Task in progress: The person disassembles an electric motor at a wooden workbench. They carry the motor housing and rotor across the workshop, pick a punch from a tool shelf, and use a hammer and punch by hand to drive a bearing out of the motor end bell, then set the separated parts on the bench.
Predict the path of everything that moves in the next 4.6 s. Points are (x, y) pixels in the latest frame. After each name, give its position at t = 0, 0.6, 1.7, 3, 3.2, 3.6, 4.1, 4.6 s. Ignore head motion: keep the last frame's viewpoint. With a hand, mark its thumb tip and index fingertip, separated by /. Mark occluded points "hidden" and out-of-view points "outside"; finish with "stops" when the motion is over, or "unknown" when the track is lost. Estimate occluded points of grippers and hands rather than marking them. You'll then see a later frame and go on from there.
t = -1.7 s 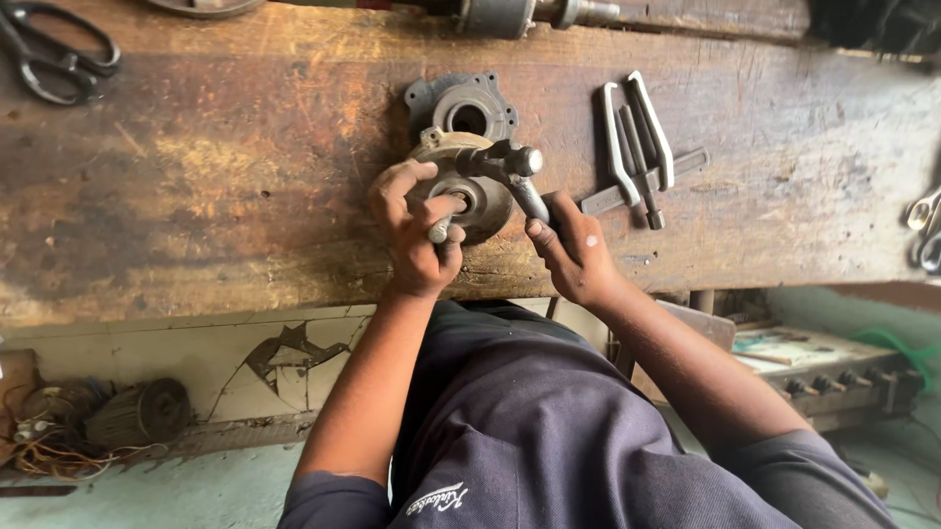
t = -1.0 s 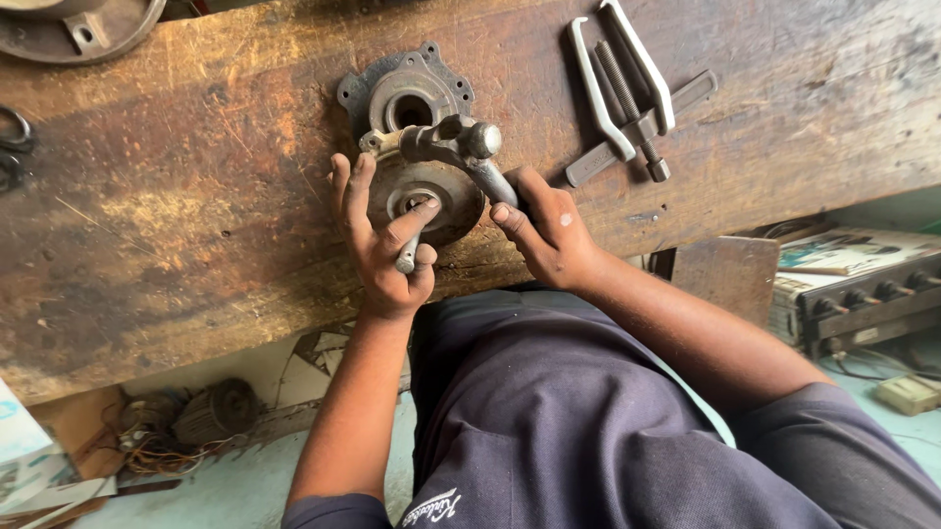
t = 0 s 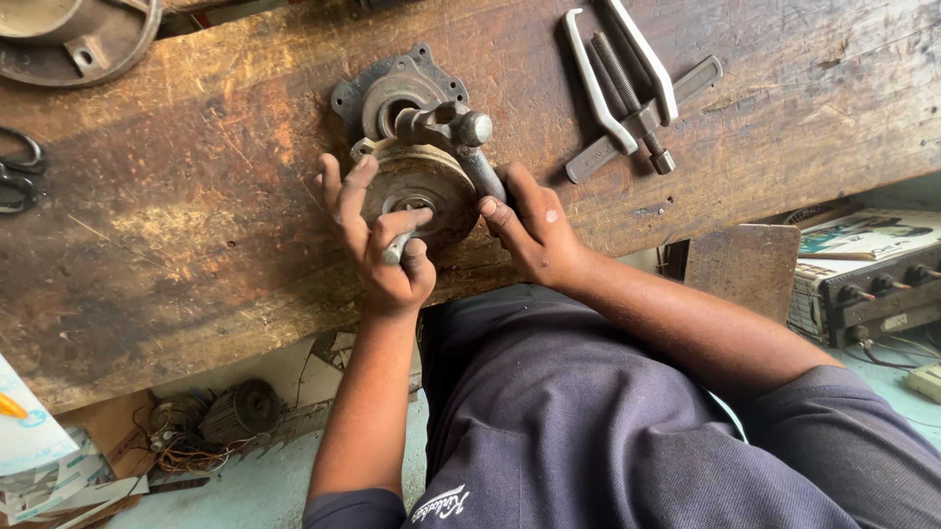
ball-peen hammer: (475, 163) (465, 159) (496, 107) (552, 177) (545, 184) (530, 184) (520, 182) (534, 182)
long steel bolt punch: (396, 247) (401, 256) (436, 199) (321, 239) (330, 231) (403, 260) (376, 309) (332, 279)
small round motor end bell: (415, 200) (405, 200) (419, 170) (417, 198) stops
left hand: (414, 243)/(420, 211) (418, 248)/(421, 209) (436, 187)/(431, 178) (322, 224)/(345, 222) (321, 208)/(349, 196) (403, 263)/(406, 239) (362, 330)/(380, 298) (335, 320)/(342, 291)
right hand: (483, 202)/(485, 192) (470, 201)/(479, 195) (508, 147)/(508, 156) (551, 225)/(561, 206) (546, 234)/(548, 202) (520, 232)/(528, 215) (510, 226)/(515, 208) (524, 230)/(532, 209)

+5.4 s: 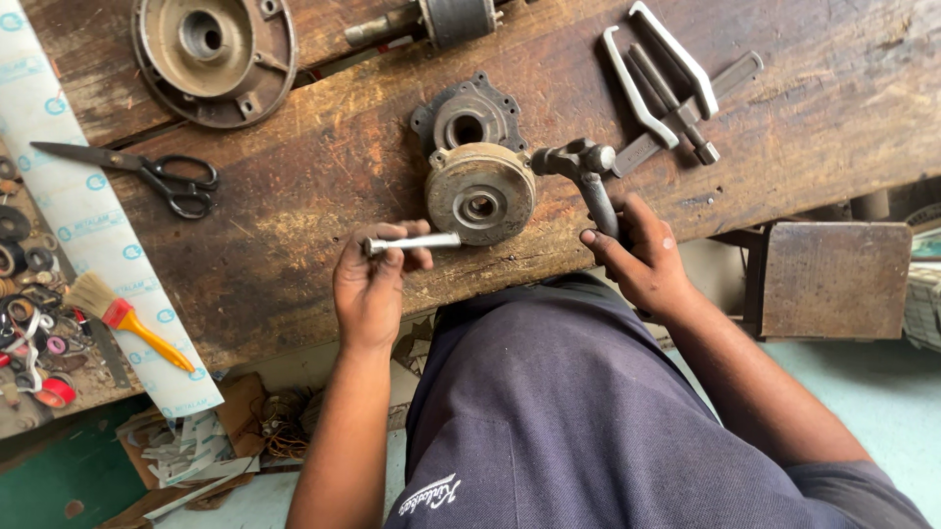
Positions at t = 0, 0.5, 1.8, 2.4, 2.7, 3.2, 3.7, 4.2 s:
ball-peen hammer: (594, 193) (593, 198) (528, 179) (529, 178) (527, 177) (525, 175) (526, 176) (533, 170)
long steel bolt punch: (413, 242) (451, 240) (455, 227) (457, 237) (453, 229) (469, 238) (473, 248) (480, 241)
left hand: (400, 249)/(404, 237) (471, 241)/(470, 225) (478, 227)/(470, 209) (478, 234)/(473, 218) (476, 226)/(470, 211) (496, 232)/(487, 215) (501, 246)/(492, 222) (502, 226)/(497, 221)
right hand: (588, 236)/(599, 222) (586, 241)/(594, 217) (525, 220)/(531, 191) (525, 219)/(530, 192) (524, 219)/(530, 196) (521, 216)/(528, 194) (521, 218)/(530, 197) (529, 213)/(535, 191)

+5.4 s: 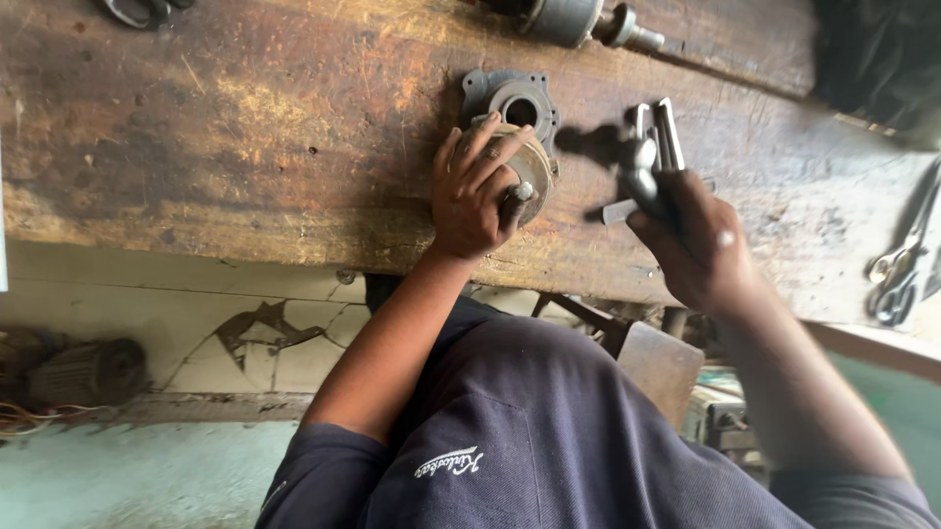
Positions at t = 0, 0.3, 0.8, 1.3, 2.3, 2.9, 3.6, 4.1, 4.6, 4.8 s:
ball-peen hammer: (641, 179) (622, 199) (643, 193) (626, 200) (650, 193) (687, 191) (628, 205) (683, 185) (680, 175) (614, 186)
long steel bolt punch: (520, 194) (519, 193) (526, 185) (525, 191) (534, 186) (541, 195) (531, 197) (540, 191) (541, 189) (529, 184)
left hand: (524, 188)/(506, 186) (529, 185)/(515, 178) (534, 181)/(520, 170) (535, 187)/(520, 182) (545, 189)/(526, 175) (555, 192)/(529, 183) (554, 191)/(530, 183) (553, 189)/(530, 181) (551, 188)/(528, 184) (551, 182)/(528, 176)
right hand: (638, 219)/(653, 192) (621, 230)/(648, 208) (638, 222)/(655, 205) (624, 231)/(636, 204) (646, 219)/(659, 193) (686, 214)/(694, 173) (642, 233)/(659, 211) (660, 204)/(660, 161) (656, 202)/(665, 167) (614, 216)/(616, 210)

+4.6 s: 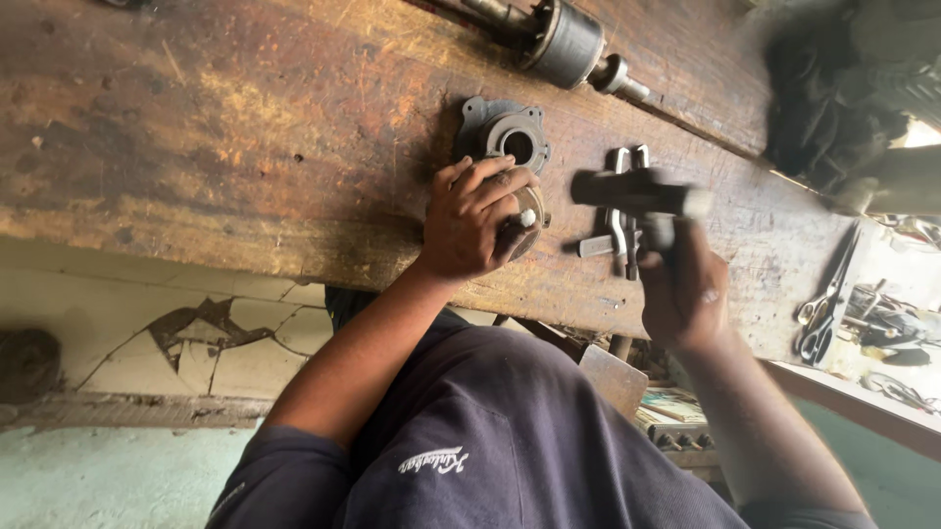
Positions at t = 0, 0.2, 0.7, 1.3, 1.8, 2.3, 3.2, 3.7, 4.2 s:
ball-peen hammer: (657, 223) (597, 224) (593, 207) (541, 176) (588, 181) (581, 235) (663, 227) (676, 199) (646, 211)
long steel bolt punch: (525, 220) (515, 215) (492, 208) (479, 223) (494, 228) (498, 228) (504, 229) (505, 224) (492, 215)
small round motor end bell: (503, 210) (493, 210) (472, 213) (463, 217) (473, 224) (480, 220) stops
left hand: (536, 222)/(511, 213) (537, 217)/(513, 205) (514, 212)/(486, 199) (502, 221)/(486, 205) (509, 231)/(486, 218) (521, 229)/(497, 212) (518, 230)/(498, 210) (520, 227)/(498, 208) (509, 219)/(487, 205)
right hand: (634, 246)/(643, 214) (590, 251)/(591, 245) (529, 240)/(545, 195) (486, 217)/(504, 204) (554, 225)/(562, 207) (587, 264)/(599, 253) (614, 253)/(610, 243) (621, 226)/(625, 226) (613, 235)/(617, 225)

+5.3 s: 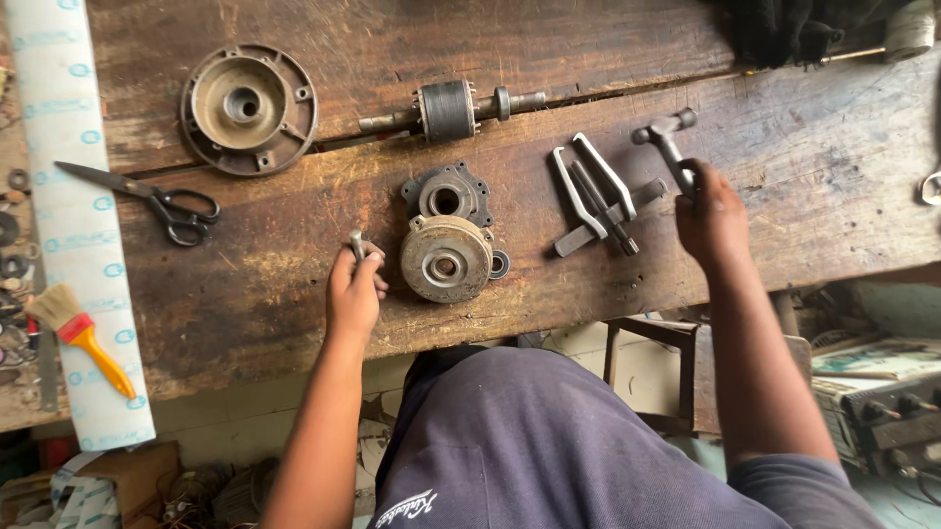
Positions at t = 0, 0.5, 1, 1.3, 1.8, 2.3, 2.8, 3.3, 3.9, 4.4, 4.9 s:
ball-peen hammer: (672, 156) (680, 182) stops
long steel bolt punch: (359, 247) (381, 246) (406, 377) (342, 354) (285, 332) (284, 335) (280, 341) (285, 341) (272, 350) (449, 342) (726, 185)
small round motor end bell: (445, 260) (437, 255) (430, 293) (381, 290) (292, 276) (277, 281) stops
small ball bearing: (497, 264) (497, 264) (497, 264) (497, 264) (511, 256) (463, 278) (189, 268) (170, 276) stops
left hand: (380, 253)/(382, 253) (414, 254)/(401, 247) (387, 334)/(388, 332) (352, 319)/(335, 308) (268, 326)/(276, 304) (294, 324)/(277, 310) (284, 326)/(265, 311) (287, 320)/(269, 313) (286, 331)/(275, 330) (414, 363)/(418, 340) (331, 322)/(301, 296)
right hand: (685, 197)/(689, 163) (489, 272)/(504, 221) (496, 296)/(482, 293) (437, 306)/(428, 285) (506, 277)/(535, 232) (499, 273)/(471, 241) (223, 278)/(183, 244) (263, 445)/(273, 375) outside/(260, 528) (491, 329)/(491, 328) (730, 199)/(743, 203)

